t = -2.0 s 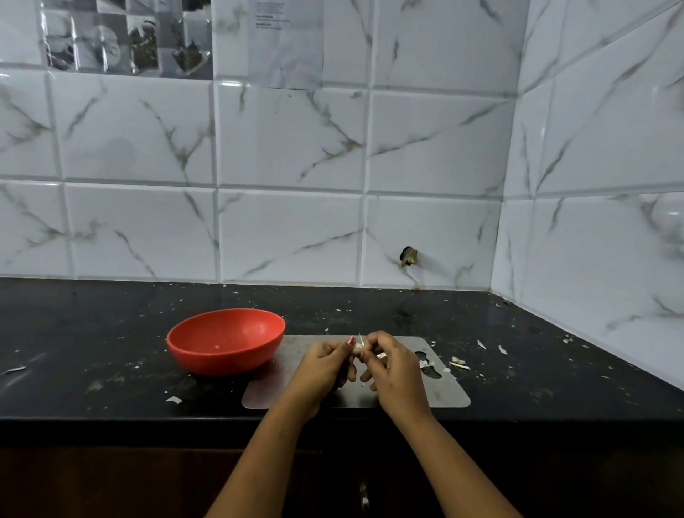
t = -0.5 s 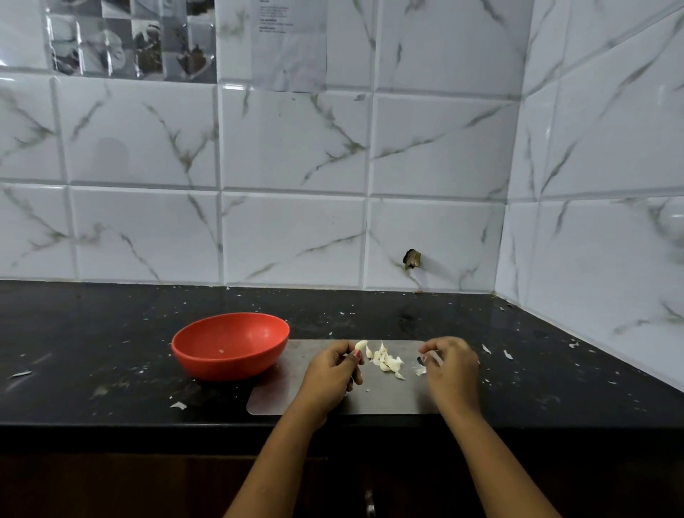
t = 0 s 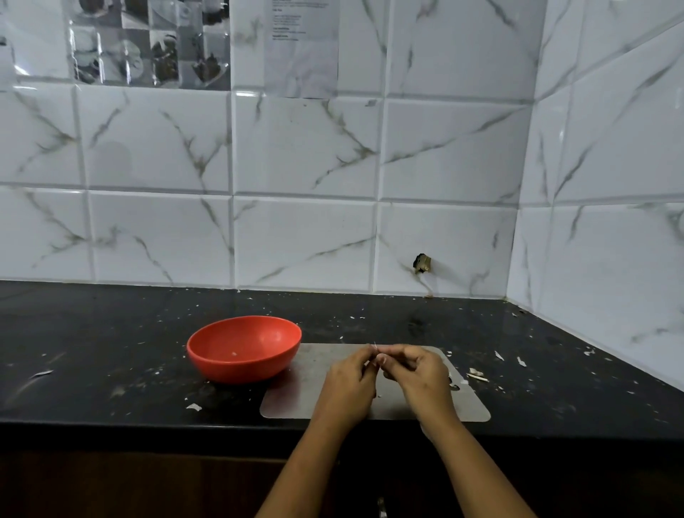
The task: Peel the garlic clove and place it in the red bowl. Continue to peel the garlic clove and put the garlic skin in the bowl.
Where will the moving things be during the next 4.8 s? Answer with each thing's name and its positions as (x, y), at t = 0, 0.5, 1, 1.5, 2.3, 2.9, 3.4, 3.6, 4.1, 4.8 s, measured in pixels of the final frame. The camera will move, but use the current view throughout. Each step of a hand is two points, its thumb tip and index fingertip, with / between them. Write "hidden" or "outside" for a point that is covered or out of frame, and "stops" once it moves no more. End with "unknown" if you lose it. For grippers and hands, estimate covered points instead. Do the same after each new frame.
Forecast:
small garlic clove: (375, 354) (380, 345) (277, 340) (275, 352) hidden hidden hidden hidden hidden hidden
small garlic clove: hidden hidden hidden hidden hidden hidden (360, 349) (355, 355) (347, 360) (345, 368)
left hand: (377, 356)/(385, 365) (343, 335)/(346, 348) (212, 325)/(218, 324) (205, 340)/(227, 333) (243, 336)/(262, 327) (344, 369)/(354, 357) (351, 359)/(353, 355) (350, 360)/(352, 361) (343, 362)/(347, 361) (344, 364)/(345, 371)
right hand: (378, 357)/(374, 348) (383, 343)/(375, 337) (274, 343)/(273, 336) (274, 338)/(262, 338) (368, 325)/(358, 325) (373, 353)/(366, 355) (359, 345)/(350, 334) (354, 354)/(352, 344) (359, 359)/(349, 363) (352, 365)/(349, 370)

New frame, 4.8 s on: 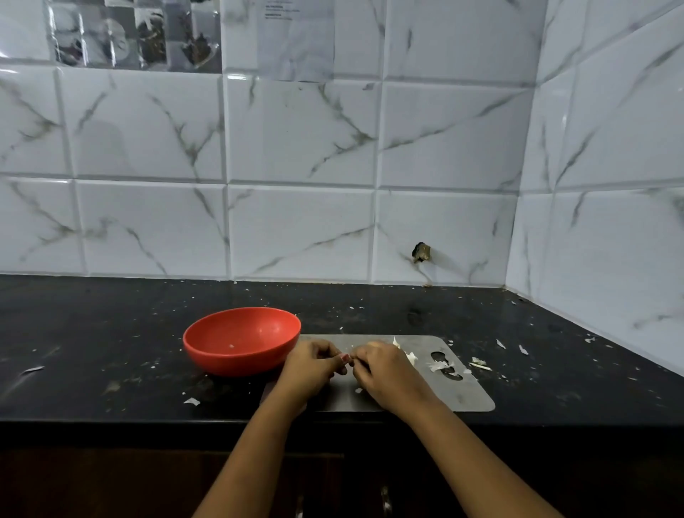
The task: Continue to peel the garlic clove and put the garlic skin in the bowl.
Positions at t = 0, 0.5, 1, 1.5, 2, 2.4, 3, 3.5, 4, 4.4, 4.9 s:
small garlic clove: (347, 359) (346, 360) (358, 362) (361, 359) (369, 345) (365, 347) (363, 352) (362, 356) (360, 348) stops
left hand: (346, 355)/(347, 363) (346, 360)/(347, 367) (356, 365)/(364, 362) (359, 362)/(365, 359) (368, 353)/(378, 340) (360, 353)/(368, 336) (355, 359)/(366, 345) (355, 365)/(377, 349) (361, 352)/(361, 342) (360, 352)/(365, 342) (367, 351)/(367, 347)
right hand: (355, 356)/(351, 362) (358, 361)/(352, 371) (364, 346)/(359, 344) (374, 341)/(365, 333) (372, 349)/(371, 342) (369, 351)/(369, 347) (368, 352)/(363, 350) (366, 351)/(368, 356) (368, 350)/(363, 350) stops

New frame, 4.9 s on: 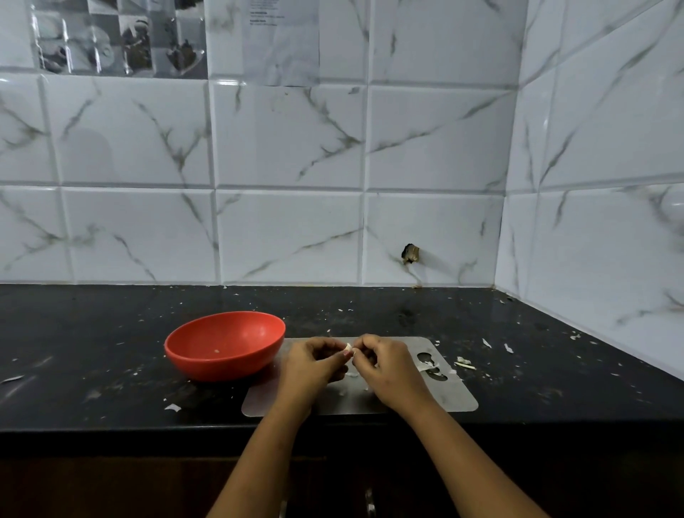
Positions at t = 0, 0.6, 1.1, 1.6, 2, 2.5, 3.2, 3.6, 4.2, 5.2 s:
small garlic clove: (347, 348) (344, 342) (349, 349) (352, 354) (345, 352) (343, 357) (341, 348) (315, 331) hidden (236, 350)
white piece of garlic skin: hidden (361, 339) (421, 353) (420, 360) (419, 366) (419, 366) (419, 366) (419, 366) (419, 366) hidden
left hand: (350, 353)/(350, 349) (340, 342)/(347, 345) (346, 352)/(351, 348) (351, 356)/(351, 354) (339, 357)/(341, 351) (338, 361)/(343, 358) (335, 352)/(335, 347) (310, 331)/(304, 325) (232, 352)/(231, 345) (337, 350)/(341, 345)
right hand: (352, 350)/(346, 353) (368, 337)/(364, 347) (437, 353)/(433, 355) (393, 337)/(381, 335) (353, 349)/(347, 346) (352, 355)/(345, 348) (431, 347)/(425, 352) (398, 345)/(384, 335) (339, 353)/(327, 351) (411, 338)/(397, 338)

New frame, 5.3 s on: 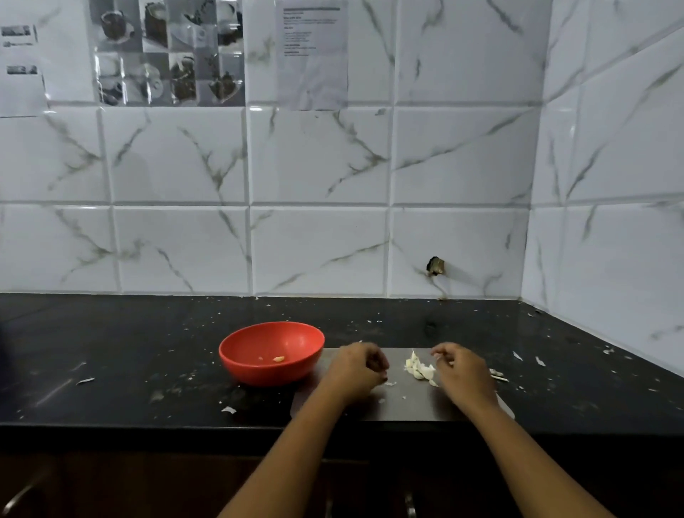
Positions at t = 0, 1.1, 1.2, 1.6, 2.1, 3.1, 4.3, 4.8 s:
left hand: (383, 375)/(387, 368) (378, 362)/(384, 368) (377, 363)/(384, 366) (375, 363)/(381, 372) (372, 369)/(384, 377) (379, 366)/(388, 380) (377, 363)/(384, 371) (372, 366)/(386, 366)
right hand: (439, 356)/(428, 358) (386, 357)/(383, 367) (386, 359)/(381, 367) (384, 362)/(382, 375) (388, 361)/(382, 375) (391, 359)/(387, 381) (387, 356)/(375, 366) (390, 357)/(386, 374)

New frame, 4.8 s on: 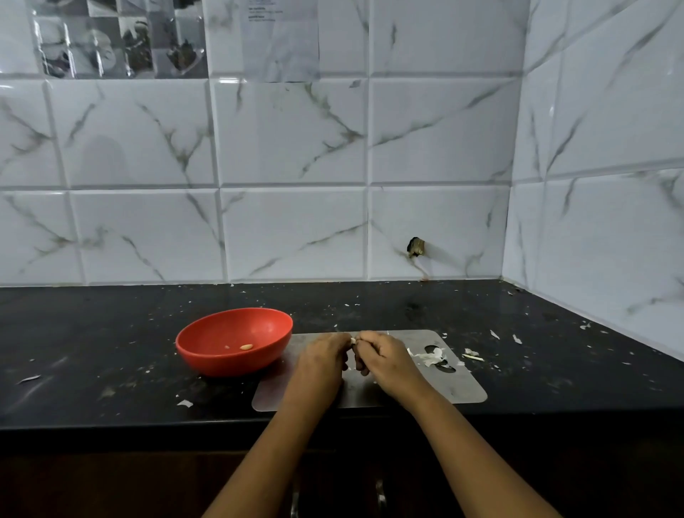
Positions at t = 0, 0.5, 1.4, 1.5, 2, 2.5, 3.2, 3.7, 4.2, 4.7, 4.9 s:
small garlic clove: (354, 341) (355, 338) (345, 340) (347, 340) (353, 343) (355, 348) (357, 354) (359, 356) (358, 343) (356, 349) (357, 352)
left hand: (340, 351)/(356, 351) (347, 343)/(361, 342) (342, 340)/(351, 355) (344, 341)/(352, 355) (347, 338)/(349, 334) (352, 344)/(352, 341) (353, 350)/(352, 349) (352, 348)/(353, 349) (351, 344)/(350, 341) stops
right hand: (359, 341)/(353, 359) (362, 339)/(357, 360) (362, 339)/(358, 357) (351, 340)/(350, 344) (353, 341)/(352, 339) (354, 339)/(347, 340) (354, 346)/(349, 351) (355, 348)/(352, 354) (357, 337)/(356, 340) (354, 339)/(352, 342) (355, 342)/(352, 346)

